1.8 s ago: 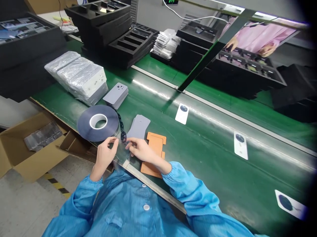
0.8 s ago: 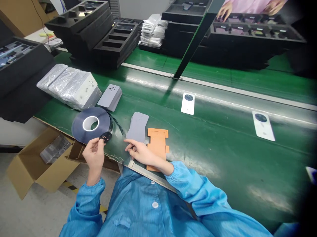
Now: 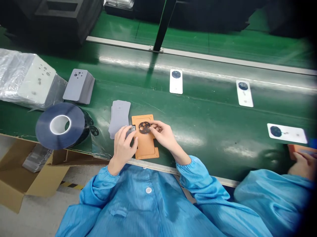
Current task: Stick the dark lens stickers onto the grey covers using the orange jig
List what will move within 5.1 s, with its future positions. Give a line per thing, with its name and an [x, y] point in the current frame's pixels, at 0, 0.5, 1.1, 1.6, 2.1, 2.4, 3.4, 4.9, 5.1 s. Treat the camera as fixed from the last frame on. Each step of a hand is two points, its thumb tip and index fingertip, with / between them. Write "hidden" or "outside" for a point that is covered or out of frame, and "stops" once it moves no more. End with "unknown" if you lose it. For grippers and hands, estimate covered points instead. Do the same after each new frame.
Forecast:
grey phone cover with white face: [120, 118] [120, 118] [120, 118] [120, 118] [120, 118] [120, 117] [148, 139] [146, 140] [145, 141]
left hand: [135, 137]/[137, 132] [138, 137]/[139, 128] [138, 137]/[139, 127] [139, 136]/[143, 130] [137, 130]/[138, 132] [123, 122]/[112, 115] [143, 144]/[138, 134] [148, 163]/[150, 149] [143, 153]/[140, 136]
right hand: [150, 128]/[147, 123] [149, 126]/[146, 120] [148, 126]/[143, 121] [149, 126]/[144, 122] [153, 125]/[150, 120] [157, 126]/[153, 120] [149, 125]/[143, 119] [150, 139]/[152, 125] [148, 142]/[149, 128]

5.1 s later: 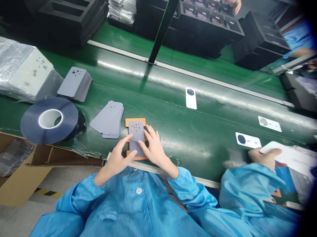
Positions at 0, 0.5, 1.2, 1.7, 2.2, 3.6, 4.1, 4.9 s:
dark round lens sticker: hidden [119, 126] [145, 77] [159, 82] stops
grey phone cover with white face: [137, 138] [122, 137] [146, 84] [158, 86] stops
dark round lens sticker: hidden hidden hidden hidden [90, 130] [135, 128] stops
roll of sticker film: [51, 120] [51, 120] [51, 120] [51, 120] [52, 122] [57, 121] stops
left hand: [134, 151]/[133, 135] [122, 137]/[117, 127] [77, 142]/[75, 141] [97, 141]/[99, 143] [89, 139]/[87, 134] [126, 136]/[128, 132] [131, 139]/[131, 131] [131, 139]/[133, 132]
right hand: [139, 142]/[141, 129] [133, 148]/[131, 134] [150, 91]/[152, 89] [122, 111]/[123, 112] [96, 135]/[91, 135] [140, 127]/[138, 124] stops

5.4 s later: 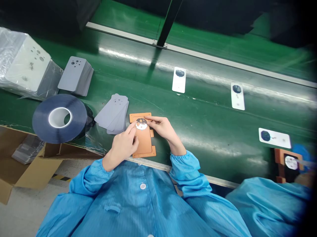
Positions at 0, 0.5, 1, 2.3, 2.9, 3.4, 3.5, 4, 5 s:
dark round lens sticker: [141, 124] [141, 124] [141, 124] hidden hidden hidden hidden [123, 123] [143, 66]
grey phone cover with white face: [111, 111] [116, 111] [112, 107] [144, 135] [143, 133] [141, 136] [140, 137] [125, 135] [142, 74]
left hand: [135, 137]/[136, 132] [119, 114]/[116, 110] [102, 109]/[100, 104] [143, 156]/[148, 146] [143, 155]/[148, 146] [139, 150]/[139, 137] [133, 143]/[131, 133] [125, 133]/[124, 128] [98, 144]/[100, 147]
right hand: [147, 122]/[144, 118] [154, 122]/[151, 118] [155, 122]/[151, 118] [147, 128]/[142, 115] [135, 140]/[134, 123] [143, 137]/[146, 127] [141, 142]/[141, 129] [138, 144]/[136, 129] [149, 84]/[150, 82]

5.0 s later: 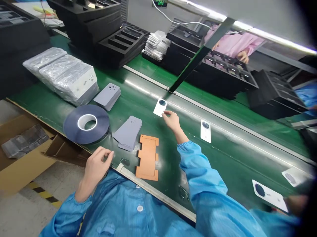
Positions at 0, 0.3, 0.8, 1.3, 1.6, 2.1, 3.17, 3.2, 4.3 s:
dark round lens sticker: [162, 103] [205, 125] stops
grey phone cover with white face: [160, 107] [205, 130] stops
dark round lens sticker: hidden hidden hidden [106, 138] [98, 143] [108, 142] [151, 147] stops
left hand: [112, 152]/[112, 155] [119, 151]/[118, 154] [95, 141]/[96, 141] [104, 144]/[103, 140] [100, 140]/[102, 140] [102, 144]/[101, 146] [139, 149]/[140, 150] [139, 149]/[140, 150] [143, 155]/[147, 147]
right hand: [162, 115]/[161, 113] [124, 140]/[123, 140] [115, 143]/[108, 138] [113, 147]/[106, 141] [115, 147]/[107, 141] [118, 143]/[115, 140] [155, 145]/[152, 144] [155, 145]/[152, 143] [154, 145]/[149, 141]

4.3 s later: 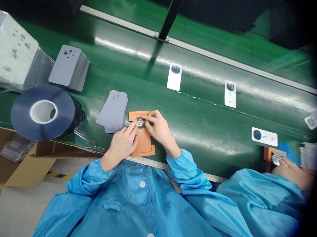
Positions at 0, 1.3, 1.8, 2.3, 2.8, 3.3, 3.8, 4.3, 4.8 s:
dark round lens sticker: [140, 122] [140, 123] [140, 123] hidden hidden hidden hidden hidden [133, 124]
grey phone cover with white face: [112, 109] [112, 109] [111, 108] [138, 129] [142, 134] [144, 133] [144, 133] [145, 133] [135, 136]
left hand: [135, 136]/[138, 125] [133, 139]/[133, 132] [102, 115]/[98, 116] [141, 148]/[134, 147] [144, 156]/[145, 140] [145, 153]/[148, 140] [146, 153]/[146, 141] [145, 153]/[147, 138] [134, 138]/[127, 124]
right hand: [146, 120]/[140, 117] [153, 128]/[149, 124] [155, 127]/[151, 125] [150, 127]/[149, 107] [149, 130]/[150, 119] [151, 129]/[151, 119] [140, 136]/[138, 124] [147, 134]/[146, 122] [144, 148]/[138, 137]

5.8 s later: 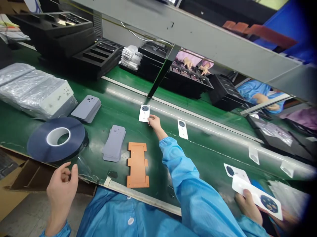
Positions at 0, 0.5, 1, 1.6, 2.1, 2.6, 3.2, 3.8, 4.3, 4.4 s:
dark round lens sticker: hidden hidden hidden [90, 156] [73, 157] [128, 157] [139, 152] stops
left hand: [78, 165]/[72, 162] [100, 163]/[100, 163] [102, 162]/[102, 163] [91, 162]/[90, 157] [71, 159]/[73, 158] [124, 157]/[124, 155] [134, 164]/[134, 155] stops
right hand: [147, 119]/[148, 116] [131, 128]/[130, 128] [98, 149]/[93, 145] [98, 167]/[88, 164] [97, 170]/[93, 161] [133, 156]/[130, 152] [143, 152]/[140, 148] stops

